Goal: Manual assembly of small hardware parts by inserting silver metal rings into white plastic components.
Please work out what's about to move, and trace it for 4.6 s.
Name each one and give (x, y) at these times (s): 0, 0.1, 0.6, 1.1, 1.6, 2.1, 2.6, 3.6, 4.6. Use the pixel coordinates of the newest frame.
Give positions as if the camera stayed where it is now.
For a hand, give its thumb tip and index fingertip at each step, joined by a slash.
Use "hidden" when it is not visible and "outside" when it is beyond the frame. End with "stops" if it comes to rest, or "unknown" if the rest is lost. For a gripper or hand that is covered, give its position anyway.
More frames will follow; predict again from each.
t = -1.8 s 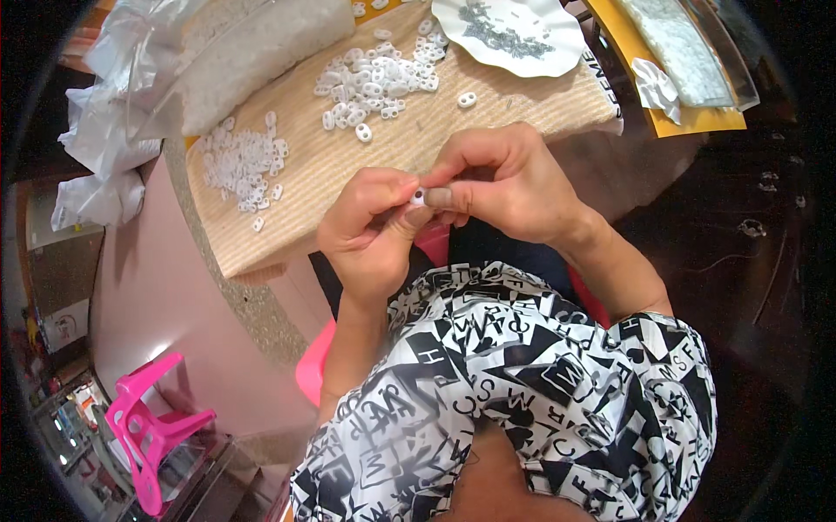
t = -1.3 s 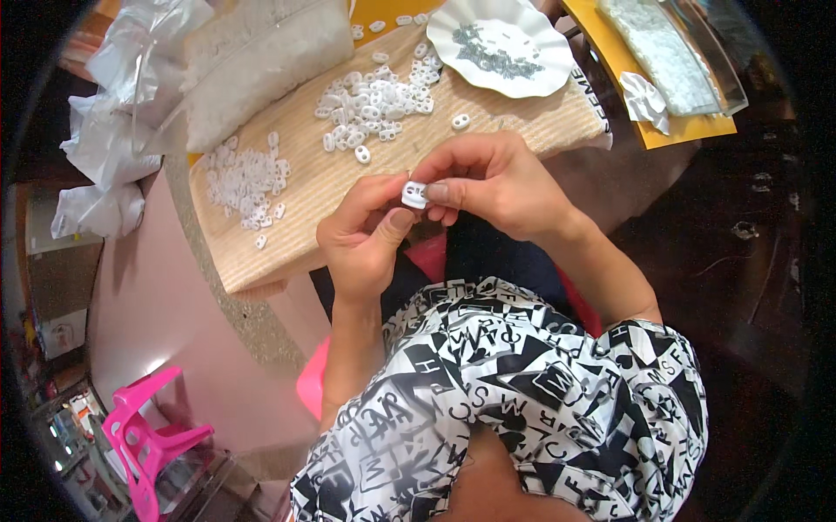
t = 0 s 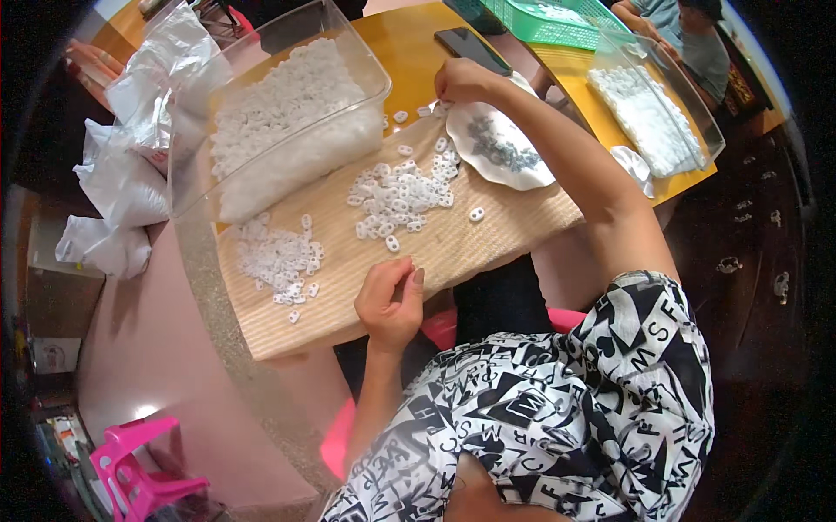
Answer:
white two-hole plastic cord lock: (400, 116) (400, 116) (398, 150) (395, 199) (392, 272) (373, 255) hidden hidden hidden
left hand: (416, 271)/(408, 262) (415, 271)/(407, 263) (412, 272)/(404, 261) (409, 272)/(395, 256) (400, 284)/(382, 257) (373, 268)/(357, 252) (230, 237)/(223, 229) (219, 246)/(207, 242) (436, 246)/(424, 225)
right hand: (445, 95)/(442, 91) (447, 97)/(442, 94) (402, 116)/(399, 112) (416, 127)/(415, 128) (409, 260)/(392, 255) (425, 252)/(414, 247) (463, 226)/(455, 217) (393, 121)/(392, 110) (445, 242)/(430, 225)

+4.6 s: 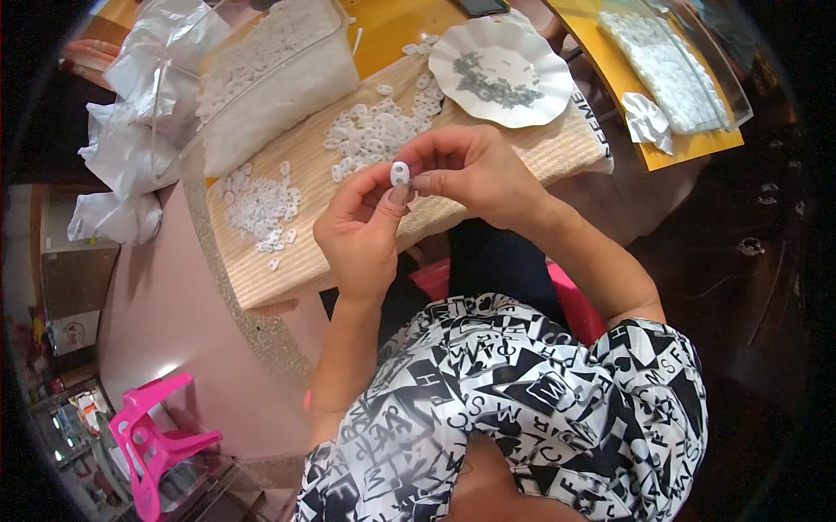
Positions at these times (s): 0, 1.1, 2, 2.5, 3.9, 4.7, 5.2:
white two-hole plastic insert: (400, 174) (431, 170) (431, 170) (423, 176) (398, 219) (414, 225) (410, 229)
left hand: (404, 186)/(393, 165) (365, 193)/(362, 171) (412, 186)/(411, 169) (417, 188)/(417, 180) (393, 228)/(390, 206) (410, 233)/(406, 214) (410, 235)/(407, 224)
right hand: (412, 182)/(397, 164) (525, 55)/(514, 46) (500, 74)/(500, 70) (526, 57)/(517, 48) (425, 199)/(420, 202) (425, 212)/(422, 216) (417, 224)/(422, 229)

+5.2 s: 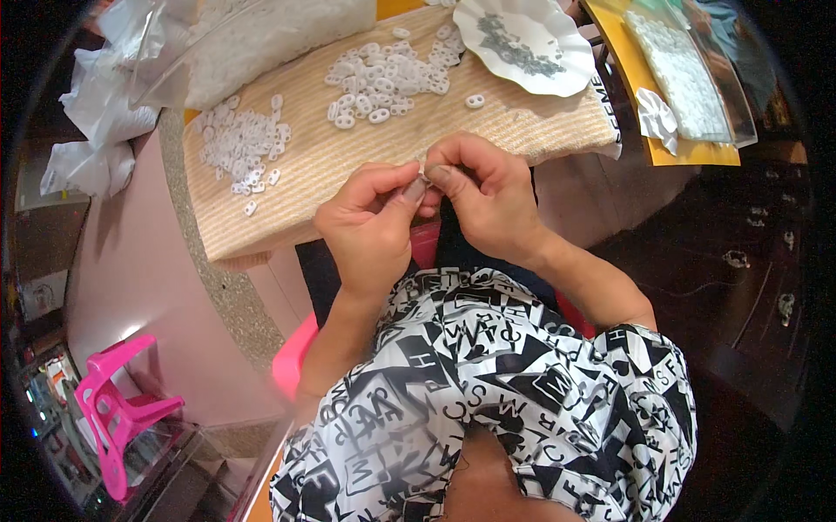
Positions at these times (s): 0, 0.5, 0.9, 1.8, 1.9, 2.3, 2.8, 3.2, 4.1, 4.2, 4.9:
white two-hole plastic insert: (423, 175) (409, 159) (395, 160) (316, 147) (353, 150) (407, 166) (412, 173) (416, 175) (426, 198) (426, 197) (414, 175)
white oval plastic shell: hidden hidden hidden (369, 117) (392, 127) (418, 155) (434, 153) (428, 161) (431, 185) (431, 184) (435, 152)
left hand: (420, 182)/(419, 169) (407, 163)/(402, 151) (391, 162)/(386, 148) (315, 154)/(312, 135) (343, 156)/(345, 137) (399, 171)/(405, 151) (403, 178)/(406, 156) (409, 180)/(411, 158) (425, 213)/(424, 168) (424, 212)/(424, 168) (416, 182)/(410, 160)
right hand: (431, 170)/(435, 178) (434, 155)/(422, 152) (441, 148)/(429, 132) (373, 113)/(367, 112) (395, 119)/(384, 119) (430, 156)/(416, 153) (446, 154)/(431, 145) (442, 160)/(429, 152) (442, 187)/(441, 180) (443, 186)/(440, 180) (451, 157)/(445, 141)

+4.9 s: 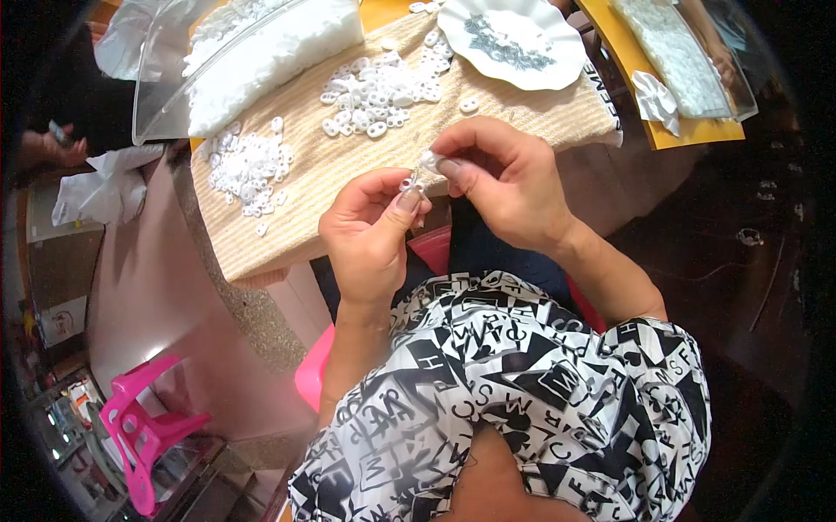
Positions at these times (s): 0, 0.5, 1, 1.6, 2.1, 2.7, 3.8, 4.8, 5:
white two-hole plastic insert: (411, 187) (405, 182) (412, 180) (406, 185) (411, 191) (411, 195) (421, 213) (417, 189) (417, 193)
white oval plastic shell: (430, 162) (427, 165) (419, 171) (427, 163) (424, 173) (420, 185) (423, 203) (419, 179) (419, 182)
left hand: (415, 194)/(406, 172) (407, 191)/(396, 175) (415, 187)/(406, 167) (400, 196)/(400, 173) (409, 199)/(407, 178) (417, 203)/(407, 178) (432, 223)/(415, 201) (417, 202)/(405, 167) (414, 200)/(405, 169)
right hand: (446, 166)/(438, 150) (440, 162)/(420, 158) (431, 168)/(416, 166) (443, 159)/(422, 158) (437, 174)/(420, 164) (434, 186)/(422, 175) (433, 201)/(429, 197) (433, 174)/(417, 172) (433, 177)/(416, 174)

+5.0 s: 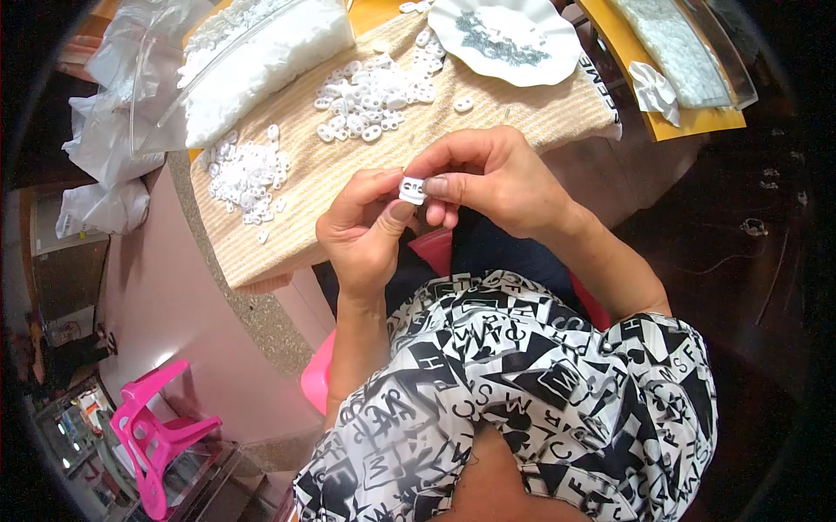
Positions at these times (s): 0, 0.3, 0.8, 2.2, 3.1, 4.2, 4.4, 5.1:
white two-hole plastic insert: hidden hidden hidden hidden hidden (373, 131) (369, 150) (356, 158)
left hand: (408, 204)/(398, 174) (410, 198)/(395, 170) (415, 193)/(404, 168) (400, 184)/(389, 167) (392, 175)/(381, 156) (366, 136)/(366, 124) (362, 152)/(365, 133) (352, 164)/(349, 146)
right hand: (426, 181)/(409, 179) (426, 187)/(411, 178) (429, 173)/(422, 175) outside (505, 32)/(499, 18) (512, 38)/(507, 31) (510, 34)/(508, 31) (491, 12)/(484, 9)

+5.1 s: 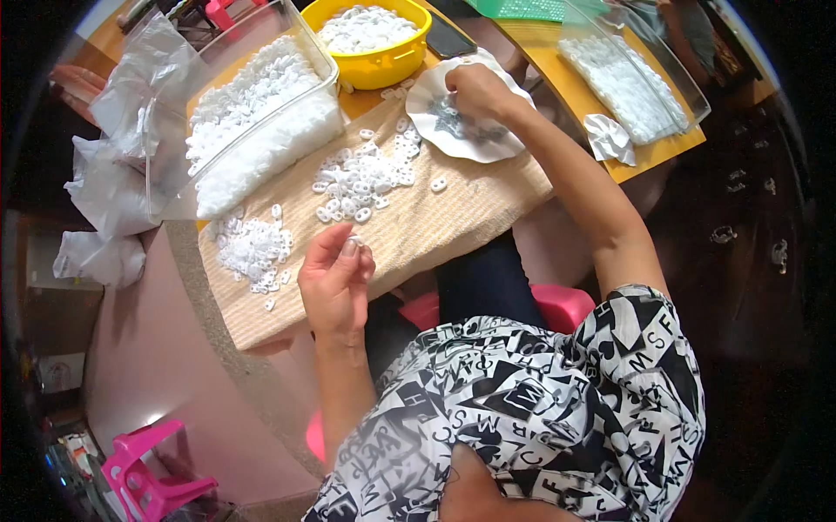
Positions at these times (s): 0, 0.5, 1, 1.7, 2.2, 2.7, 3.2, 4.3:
white two-hole plastic insert: (355, 240) (361, 245) (399, 257) (416, 260) (417, 264) (406, 251) (352, 243) (341, 242)
left hand: (352, 246)/(349, 230) (359, 255)/(354, 230) (393, 259)/(389, 251) (412, 267)/(410, 252) (416, 268)/(413, 259) (405, 257)/(402, 249) (350, 251)/(346, 236) (340, 250)/(334, 236)
right hand: (462, 94)/(456, 92) (468, 111)/(462, 110) (427, 233)/(419, 239) (426, 243)/(420, 250) (423, 252)/(422, 259) (426, 243)/(414, 236) (476, 175)/(469, 165) (373, 214)/(369, 210)

